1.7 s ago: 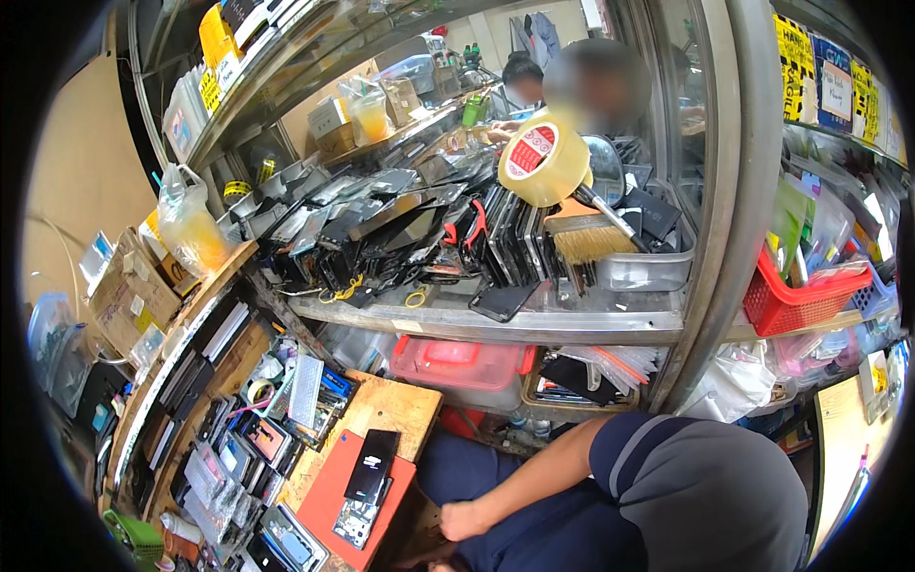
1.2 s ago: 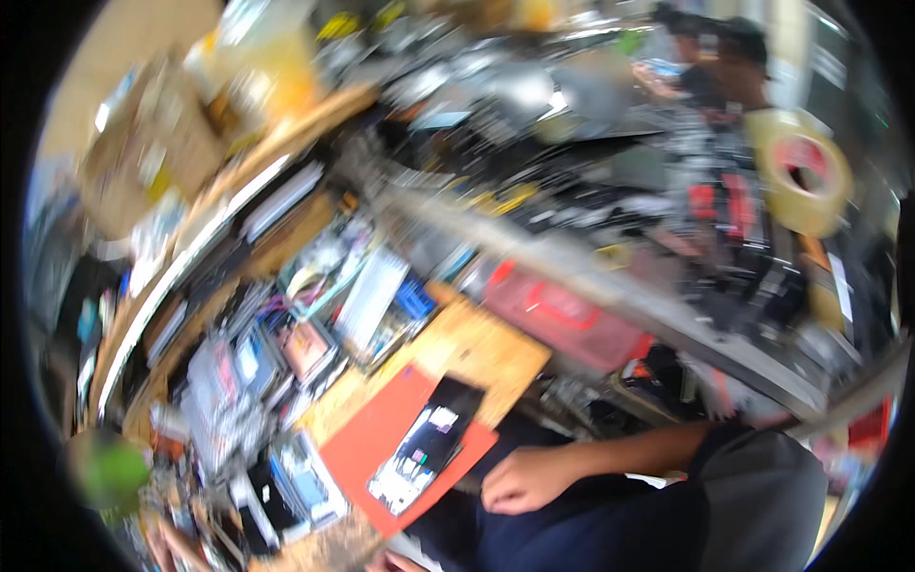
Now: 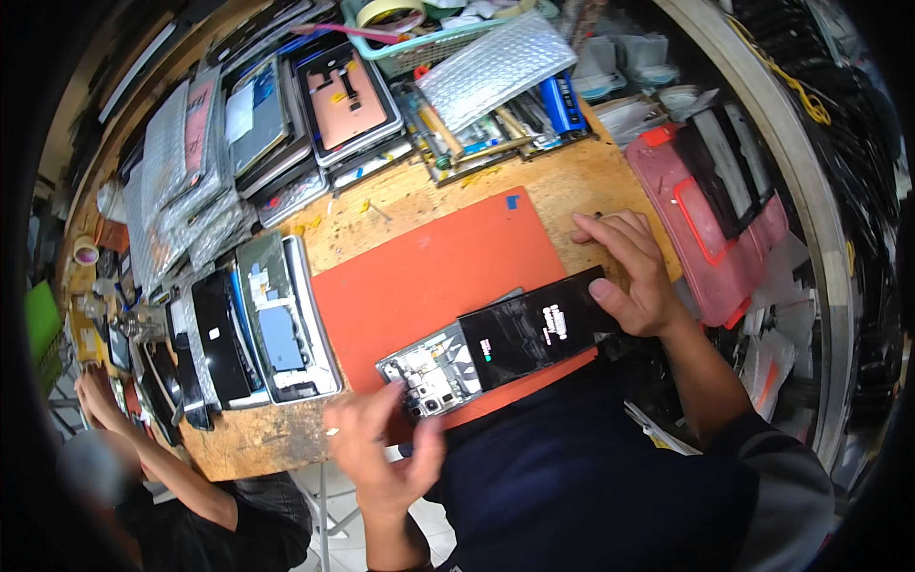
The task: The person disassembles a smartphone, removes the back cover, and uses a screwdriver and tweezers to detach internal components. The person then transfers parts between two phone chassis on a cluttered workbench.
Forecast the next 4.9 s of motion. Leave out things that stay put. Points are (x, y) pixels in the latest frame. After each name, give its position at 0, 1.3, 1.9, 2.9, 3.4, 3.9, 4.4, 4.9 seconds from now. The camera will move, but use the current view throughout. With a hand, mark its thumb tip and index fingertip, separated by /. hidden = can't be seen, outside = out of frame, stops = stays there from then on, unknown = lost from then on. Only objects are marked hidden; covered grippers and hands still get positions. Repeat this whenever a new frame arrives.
black phone display with white sticker: (540, 327) (480, 305) stops
open phone chassis with camera lenses: (433, 373) (397, 379) stops
bubble wrap pouch: (496, 70) (496, 70) (502, 69) (763, 388) hidden hidden hidden hidden
left hand: (421, 418)/(387, 386) (340, 384)/(292, 347) (273, 419)/(269, 411) (263, 417)/(254, 412) (272, 415)/(267, 407) (274, 413)/(271, 408) (275, 405)/(271, 399) (281, 409)/(277, 404)
right hand: (594, 285)/(585, 214) (506, 202)/(514, 193) (543, 129)/(533, 113) (804, 324)/(809, 312) (482, 101)/(473, 94) (447, 22)/(458, 17) (350, 45)/(346, 27) (465, 86)/(460, 67)

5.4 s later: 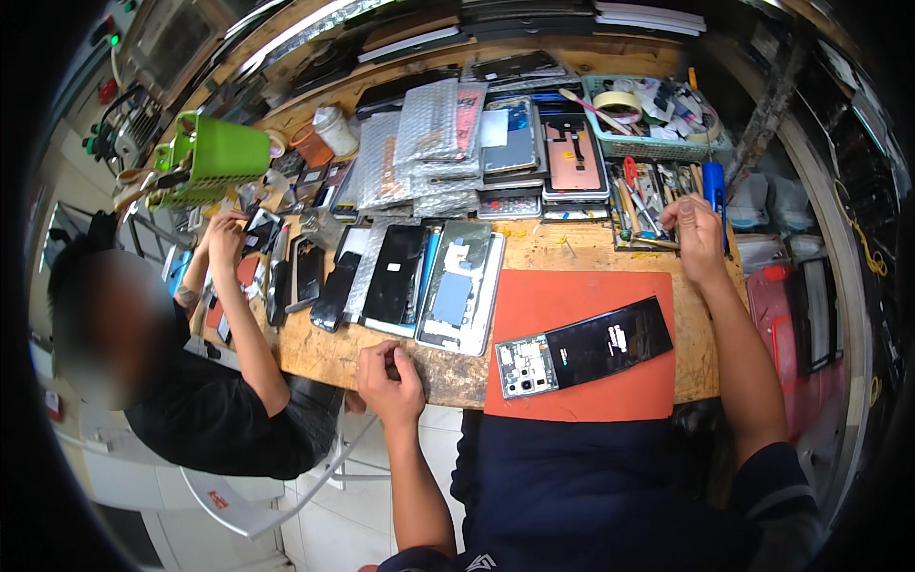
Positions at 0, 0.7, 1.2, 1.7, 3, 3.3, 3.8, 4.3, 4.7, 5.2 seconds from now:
gold-backed display panel with orange flex cable: (395, 273) (395, 273) (398, 273) (362, 269) (382, 268) (404, 270) stops
left hand: (395, 353)/(395, 348) (396, 353)/(395, 348) (404, 310)/(370, 286) (334, 288)/(354, 307) (364, 299)/(370, 286) (352, 297)/(351, 292) (406, 299)/(375, 281) (359, 337)/(364, 333) (354, 356)/(328, 336) (367, 357)/(364, 341)
right hand: (679, 197)/(670, 223) (700, 199)/(687, 219) (691, 196)/(690, 178) (687, 203)/(688, 174) (679, 205)/(673, 191) (679, 205)/(674, 189) (676, 210)/(670, 193) (674, 214)/(668, 202) (679, 206)/(684, 174) (711, 208)/(727, 156)

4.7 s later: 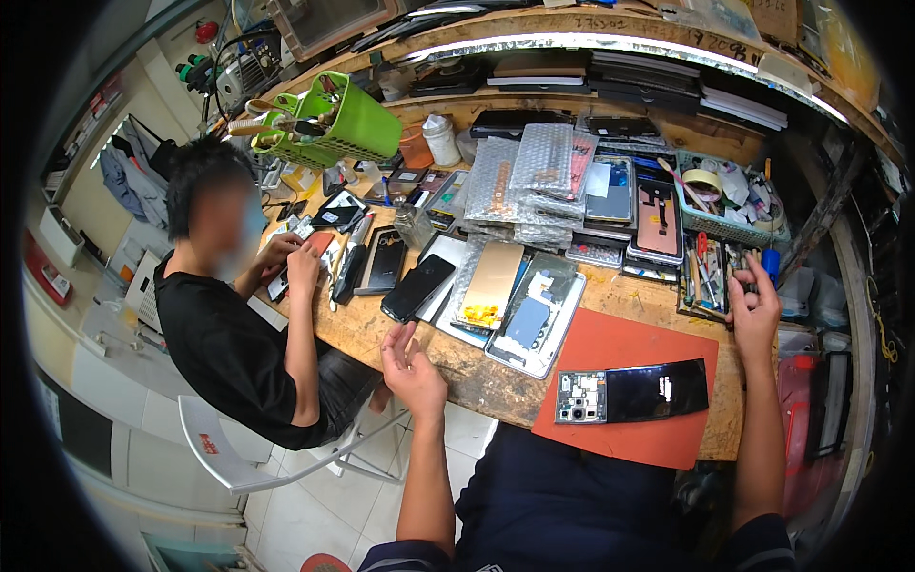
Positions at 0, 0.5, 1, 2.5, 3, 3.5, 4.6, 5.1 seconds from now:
left hand: (411, 352)/(391, 326) (421, 356)/(424, 341) (428, 351)/(438, 344) (418, 347)/(426, 345) (421, 347)/(429, 342) (422, 348)/(430, 344) (427, 338)/(423, 334) (434, 344)/(432, 340)
right hand: (736, 284)/(745, 256) (762, 291)/(784, 246) (762, 294)/(782, 249) (757, 290)/(740, 287) (752, 271)/(754, 261) (745, 276)/(737, 290) (723, 289)/(724, 296) (720, 291)/(723, 299)

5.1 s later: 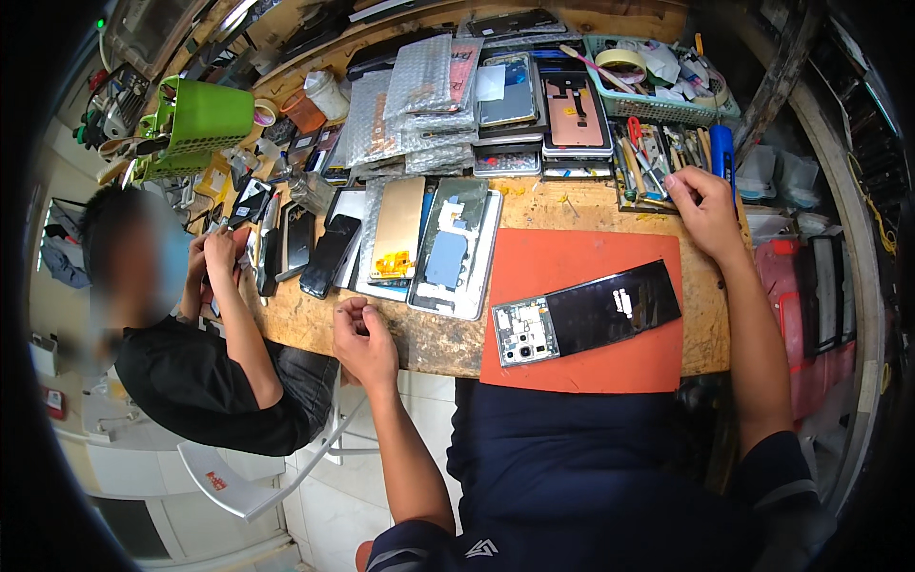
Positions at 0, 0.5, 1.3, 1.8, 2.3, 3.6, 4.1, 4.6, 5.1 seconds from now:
right hand: (668, 179)/(673, 187) (665, 184)/(670, 190) (666, 188)/(668, 180) (645, 221)/(648, 215) (656, 216)/(660, 212) (679, 180)/(680, 184) (683, 164)/(687, 166) (677, 171)/(669, 159) (669, 176)/(671, 187)

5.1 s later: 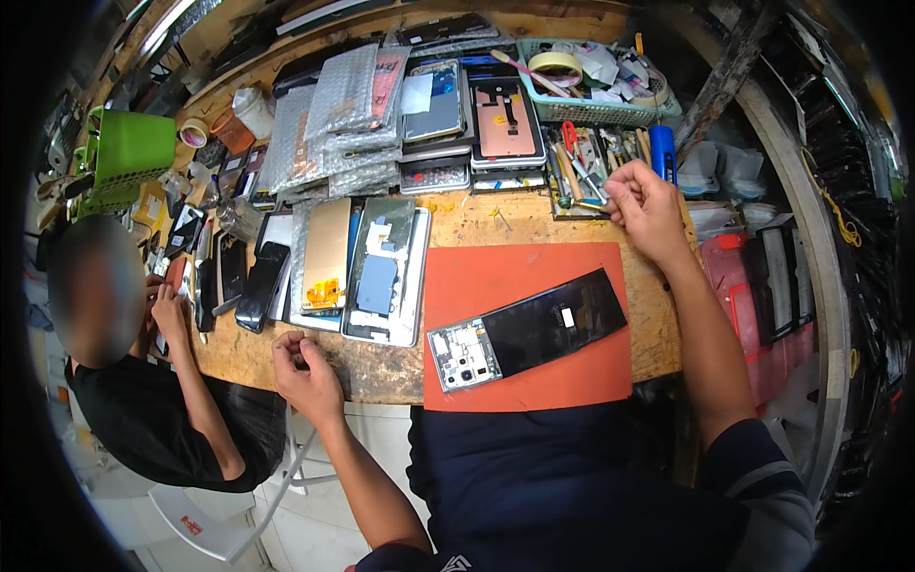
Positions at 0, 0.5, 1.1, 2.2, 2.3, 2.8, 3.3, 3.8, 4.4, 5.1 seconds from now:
right hand: (607, 179)/(610, 190) (605, 182)/(608, 183) (605, 180)/(609, 188) (613, 175)/(625, 194) (615, 172)/(628, 192) (621, 167)/(625, 147) (588, 206)/(587, 193) (589, 213)/(574, 199) (624, 161)/(625, 144) (620, 157)/(619, 151)

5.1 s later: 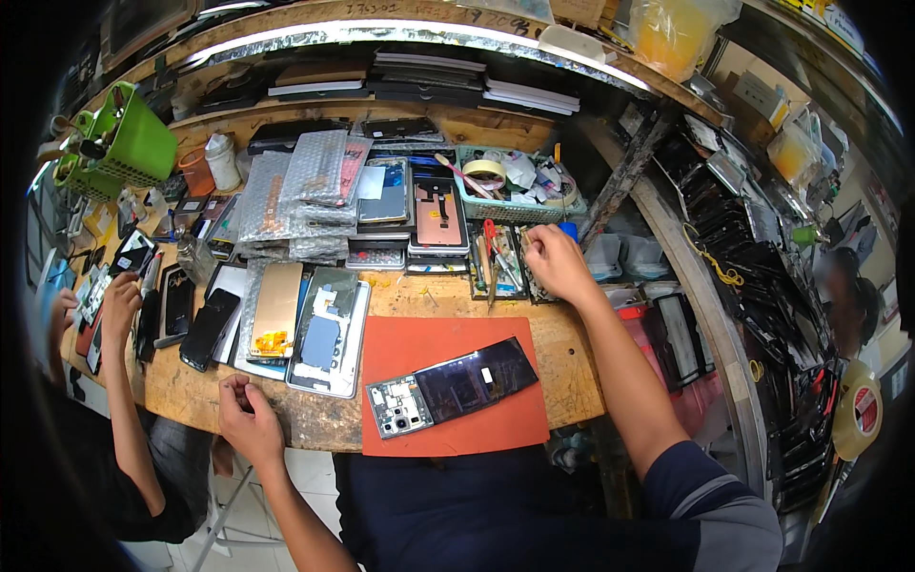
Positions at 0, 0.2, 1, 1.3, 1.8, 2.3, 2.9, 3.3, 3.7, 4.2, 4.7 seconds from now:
open phone chassis with camera lenses: (400, 405) (400, 405) (403, 410) (398, 412) (401, 418) (395, 429) (400, 419) stops
small metal screwdriver: (532, 247) (516, 257) (390, 370) (376, 380) hidden hidden hidden hidden hidden hidden hidden
left hand: (247, 385)/(245, 382) (245, 387)/(243, 385) (352, 399)/(355, 373) (364, 406)/(367, 377) (361, 406)/(364, 387) (340, 399)/(339, 385) (362, 400)/(353, 377) (369, 390)/(357, 371) (366, 400)/(347, 375) (347, 411)/(343, 393) (367, 405)/(365, 389)
right hand: (533, 248)/(532, 244) (518, 265)/(513, 254) (384, 378)/(374, 358) (381, 388)/(370, 370) (373, 389)/(367, 381) (383, 403)/(378, 398) (377, 404)/(363, 395) (372, 408)/(367, 396) (363, 409)/(358, 397) (380, 405)/(372, 396) (381, 391)/(357, 382)

